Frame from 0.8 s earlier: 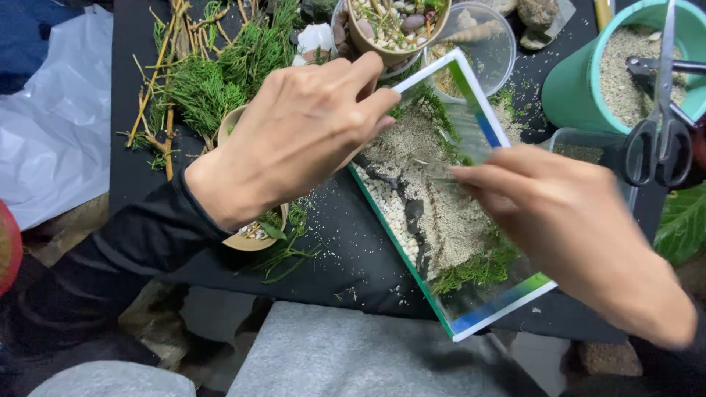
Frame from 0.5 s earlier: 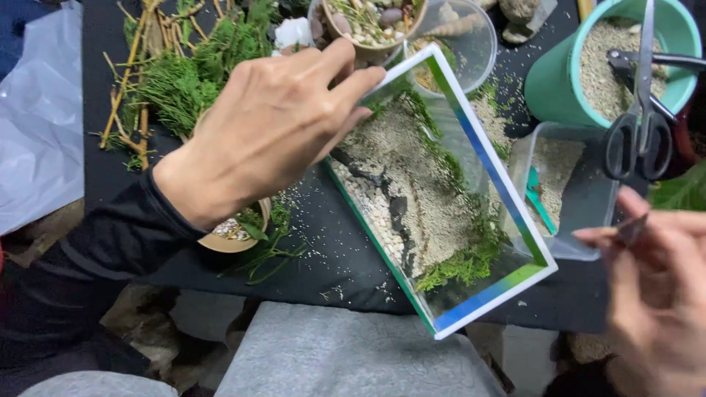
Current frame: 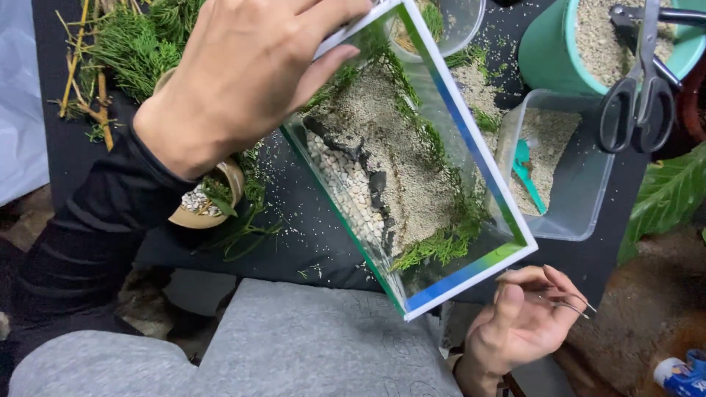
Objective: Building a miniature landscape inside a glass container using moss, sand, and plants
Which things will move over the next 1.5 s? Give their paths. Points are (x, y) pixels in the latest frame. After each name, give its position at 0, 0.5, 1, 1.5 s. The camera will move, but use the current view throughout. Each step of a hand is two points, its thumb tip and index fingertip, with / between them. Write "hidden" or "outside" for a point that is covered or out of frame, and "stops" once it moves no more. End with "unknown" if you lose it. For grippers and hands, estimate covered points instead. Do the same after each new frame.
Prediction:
metal tweezers: (563, 300) (513, 278) (559, 278) hidden
left hand: (353, 51)/(363, 5) (351, 42)/(352, 12) (280, 22)/outside (143, 44)/(131, 5)
right hand: (517, 285)/(550, 274) (487, 278)/(553, 235) (526, 282)/(610, 243) (634, 241)/(598, 236)

